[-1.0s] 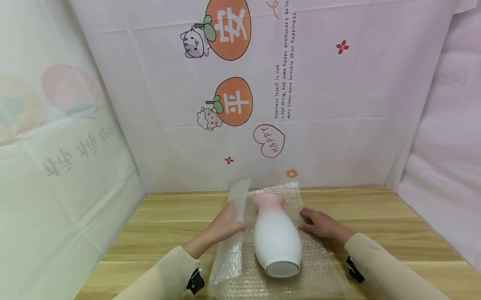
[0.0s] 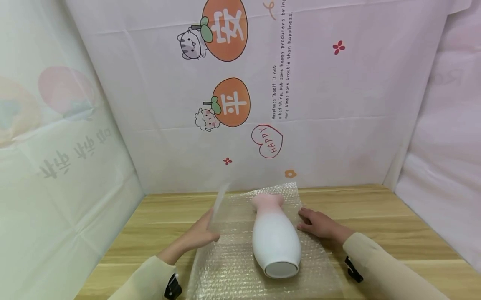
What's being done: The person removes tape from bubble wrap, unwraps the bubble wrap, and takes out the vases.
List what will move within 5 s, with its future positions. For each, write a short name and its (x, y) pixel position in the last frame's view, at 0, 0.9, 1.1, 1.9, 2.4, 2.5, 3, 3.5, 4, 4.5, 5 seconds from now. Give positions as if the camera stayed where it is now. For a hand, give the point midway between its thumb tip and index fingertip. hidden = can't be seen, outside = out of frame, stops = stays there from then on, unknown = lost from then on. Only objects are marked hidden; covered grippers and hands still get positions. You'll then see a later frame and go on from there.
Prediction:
left hand: (223, 221) (206, 221) (204, 221) (198, 225) (195, 229) (194, 230) (200, 232) (202, 235) stops

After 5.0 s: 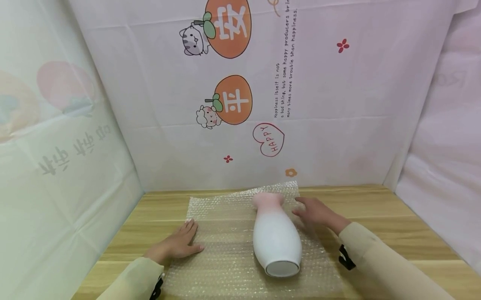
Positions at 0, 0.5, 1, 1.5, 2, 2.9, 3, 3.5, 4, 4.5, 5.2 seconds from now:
pink and white vase: (277, 235) (277, 235) (277, 235) (277, 235) (277, 235) (276, 235) (276, 236) (276, 237) (277, 237) (277, 236) (282, 225)
right hand: (299, 204) (289, 202) (280, 208) (275, 207) (274, 204) (271, 204) (271, 205) (269, 204) (271, 204) (274, 201) (281, 193)

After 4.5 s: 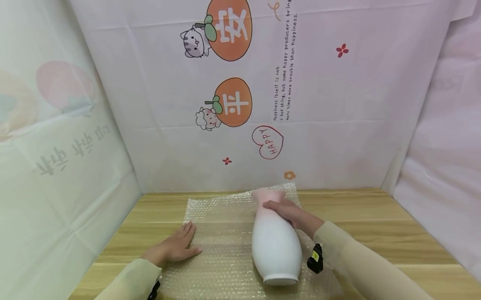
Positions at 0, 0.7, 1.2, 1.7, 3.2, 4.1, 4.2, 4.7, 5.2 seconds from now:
pink and white vase: (276, 238) (281, 227) (286, 219) (293, 206) (331, 181) (362, 185) (365, 186) (381, 191) (389, 195)
right hand: (272, 204) (280, 195) (289, 185) (300, 173) (335, 162) (368, 166) (372, 167) (389, 171) (398, 176)

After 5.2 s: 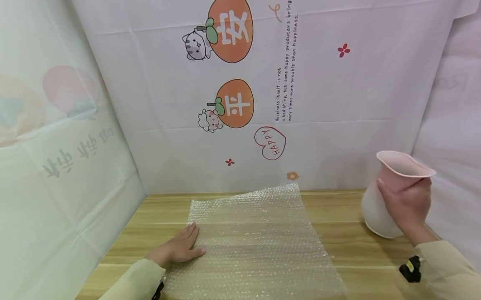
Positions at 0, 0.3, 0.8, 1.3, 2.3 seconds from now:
right hand: (402, 175) (407, 177) (408, 177) (407, 173) (412, 179)

